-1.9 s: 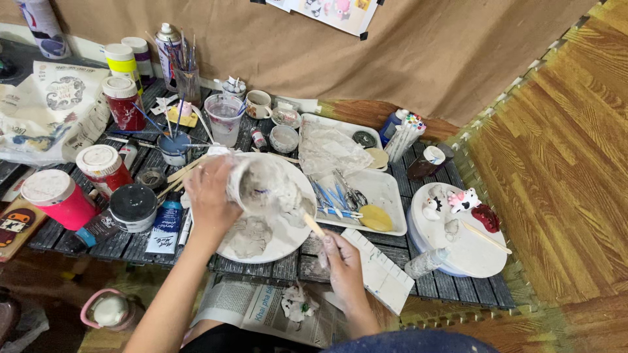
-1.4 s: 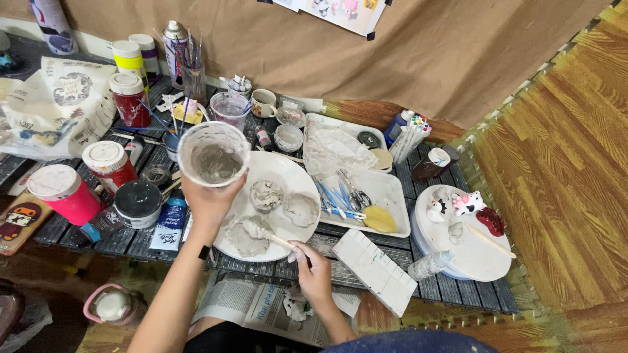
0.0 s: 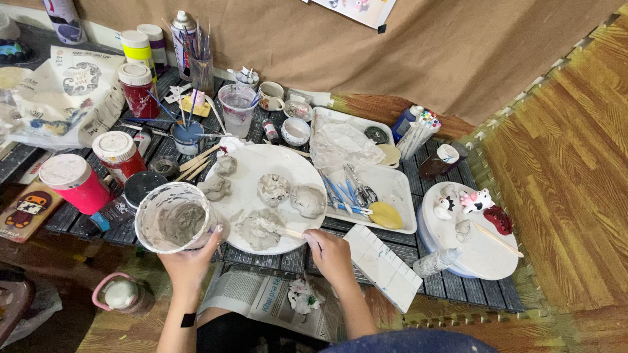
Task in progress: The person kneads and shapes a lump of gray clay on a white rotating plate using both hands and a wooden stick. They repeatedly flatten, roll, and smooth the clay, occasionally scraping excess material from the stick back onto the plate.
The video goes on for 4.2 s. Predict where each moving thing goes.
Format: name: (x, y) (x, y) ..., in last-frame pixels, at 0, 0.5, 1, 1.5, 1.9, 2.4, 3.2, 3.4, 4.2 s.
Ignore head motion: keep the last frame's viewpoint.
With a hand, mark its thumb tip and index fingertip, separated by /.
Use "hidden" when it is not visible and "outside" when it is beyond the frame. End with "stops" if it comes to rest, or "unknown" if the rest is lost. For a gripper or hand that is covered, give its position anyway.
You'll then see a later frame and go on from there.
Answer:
clay-smeared plastic cup: (179, 222) (181, 221) (203, 223) (226, 222) (173, 226) (261, 246) (271, 116) (266, 125) (265, 135)
flat wooden stick: (287, 232) (298, 229) (292, 239) (296, 255) (301, 254) (305, 255) (292, 117) stops
flat patch of wet gray clay: (260, 229) (261, 230) (265, 231) (274, 228) (273, 228) (272, 227) (271, 226) (271, 226) (268, 242)
round gray clay ball: (274, 188) (274, 188) (274, 188) (274, 188) (274, 188) (274, 188) (271, 183) (270, 182) (280, 215)
left hand: (219, 231)/(184, 211) (221, 232)/(189, 211) (238, 243)/(206, 218) (254, 243)/(214, 216) (216, 246)/(179, 223) (259, 274)/(237, 230) (280, 147)/(247, 121) (280, 152)/(236, 116) (260, 240)/(258, 217)
right hand: (307, 236)/(305, 234) (318, 235)/(308, 243) (312, 256)/(309, 244) (311, 269)/(311, 257) (318, 257)/(309, 261) (320, 260)/(317, 247) (268, 205)/(277, 166) (266, 204)/(276, 165) (267, 222)/(287, 200)

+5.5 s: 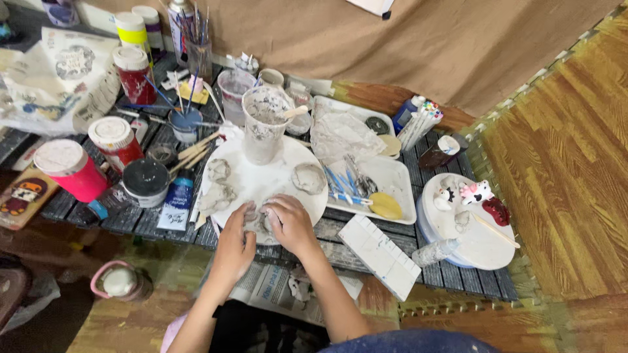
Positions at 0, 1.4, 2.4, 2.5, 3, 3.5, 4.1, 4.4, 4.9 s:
round gray clay ball: (263, 220) (270, 228) (342, 215) (345, 208) (320, 181) (318, 178) (340, 178) stops
irregular gray clay lump: (217, 198) (217, 198) (217, 198) (217, 198) (230, 197) (263, 214) (284, 223) (294, 232) (314, 244)
left hand: (249, 232)/(248, 202) (278, 250)/(252, 208) (228, 216)/(208, 190) (221, 206)/(195, 179) (231, 210)/(215, 185) (261, 223)/(248, 199) (272, 238)/(263, 209) (286, 245)/(274, 217) (289, 255)/(290, 246)
right hand: (268, 212)/(265, 209) (279, 231)/(286, 206) (353, 212)/(343, 205) (350, 202)/(350, 197) (321, 167)/(327, 162) (316, 167)/(321, 161) (315, 207)/(305, 201) (289, 230)/(292, 206) (315, 233)/(303, 215)

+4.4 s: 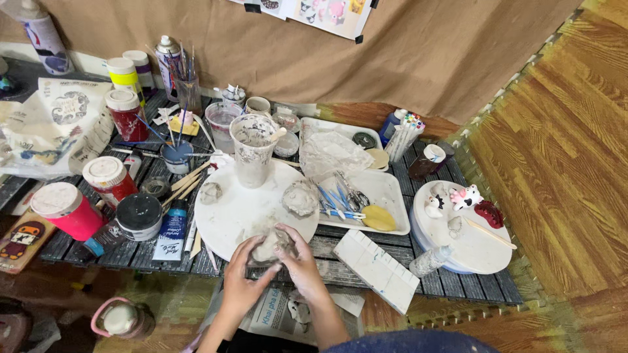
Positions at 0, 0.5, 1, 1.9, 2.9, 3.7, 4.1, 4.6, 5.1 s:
irregular gray clay lump: (270, 247) (290, 258) (301, 259) (288, 240) (278, 256) (269, 254) (276, 253) (269, 261) (287, 262)
left hand: (274, 265)/(261, 237) (279, 274)/(279, 264) (290, 280)/(292, 271) (279, 270)/(268, 247) (276, 267)/(269, 234) (260, 258)/(261, 256) (267, 268)/(259, 242) (262, 263)/(257, 249) (247, 256)/(253, 243)
right hand: (277, 249)/(279, 226) (302, 250)/(289, 234) (313, 242)/(291, 238) (312, 243)/(295, 230) (284, 261)/(280, 248) (285, 256)/(283, 244) (289, 256)/(290, 238) (281, 259)/(280, 248) (310, 240)/(290, 249)

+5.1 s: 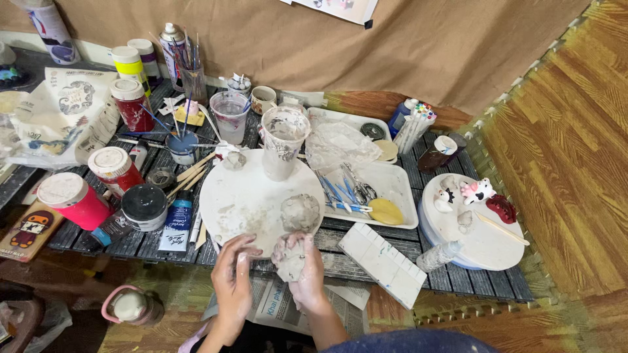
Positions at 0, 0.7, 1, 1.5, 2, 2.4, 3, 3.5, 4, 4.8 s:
irregular gray clay lump: (289, 259) (270, 272) (260, 267) (231, 247) (305, 233) (317, 216) (317, 254) (285, 277) (299, 270) (301, 279)
left hand: (248, 253)/(255, 239) (257, 257)/(273, 243) (268, 260)/(267, 250) (226, 232)/(227, 239) (249, 245)/(236, 217) (278, 260)/(262, 231) (284, 265)/(282, 238) (255, 252)/(260, 213) (282, 252)/(304, 218) (274, 253)/(310, 238)
right hand: (313, 236)/(293, 245) (283, 266)/(274, 231) (267, 282)/(276, 221) (257, 263)/(256, 225) (299, 221)/(297, 224) (337, 218)/(332, 211) (343, 224)/(328, 246) (285, 272)/(273, 259) (325, 248)/(308, 264) (332, 263)/(315, 236)

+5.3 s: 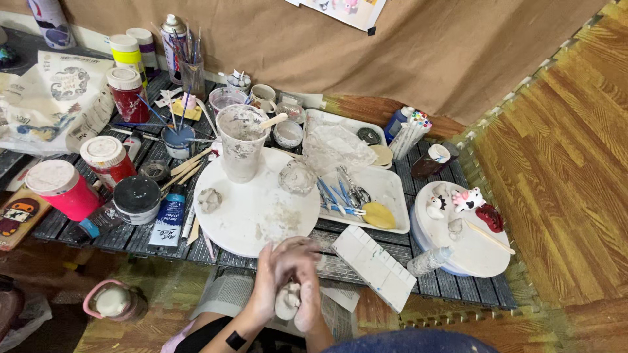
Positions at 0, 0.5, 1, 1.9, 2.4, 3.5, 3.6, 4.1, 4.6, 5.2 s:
irregular gray clay lump: (287, 299) (293, 301) (291, 288) (285, 304) (300, 260) (289, 290) (291, 288) (289, 286) (285, 305) (306, 283)
left hand: (270, 243)/(309, 240) (307, 258)/(306, 254) (258, 229)/(297, 227) (299, 263)/(307, 252) (295, 270)/(292, 248) (280, 240)/(299, 238) (283, 233)/(305, 240) (270, 228)/(300, 221) (278, 235)/(316, 248) (278, 227)/(299, 219)
right hand: (307, 275)/(285, 279) (310, 273)/(276, 280) (329, 257)/(300, 272) (293, 266)/(283, 255) (345, 237)/(320, 247) (298, 241)/(282, 250) (300, 239)/(285, 249) (308, 264)/(295, 274) (288, 252)/(279, 227) (352, 237)/(326, 246)

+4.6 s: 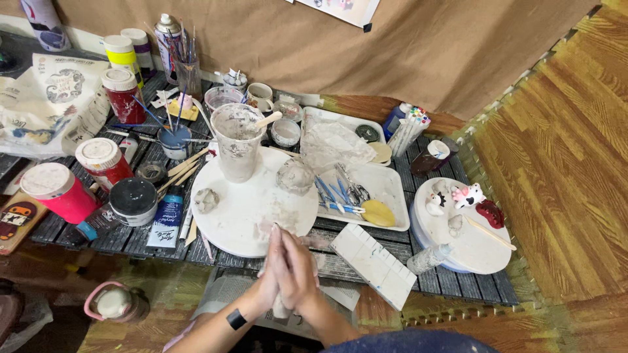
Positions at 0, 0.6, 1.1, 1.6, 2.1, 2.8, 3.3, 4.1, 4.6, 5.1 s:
irregular gray clay lump: (281, 304) (301, 281) (299, 277) (278, 295) (291, 301) (293, 282) (289, 254) (281, 303) (284, 285) (294, 255)
left hand: (272, 233)/(312, 246) (272, 226)/(293, 217) (304, 292)/(300, 268) (275, 219)/(321, 238) (278, 243)/(303, 242) (261, 218)/(299, 214) (292, 268)/(282, 235) (282, 231)/(299, 219) (245, 221)/(281, 211) (285, 269)/(282, 249)
right hand: (281, 251)/(272, 226) (347, 234)/(322, 244) (331, 244)/(310, 257) (307, 263)/(296, 217) (316, 261)/(286, 231) (353, 245)/(316, 258) (311, 218)/(296, 231) (291, 256)/(269, 258) (305, 238)/(283, 262) (327, 227)/(308, 235)

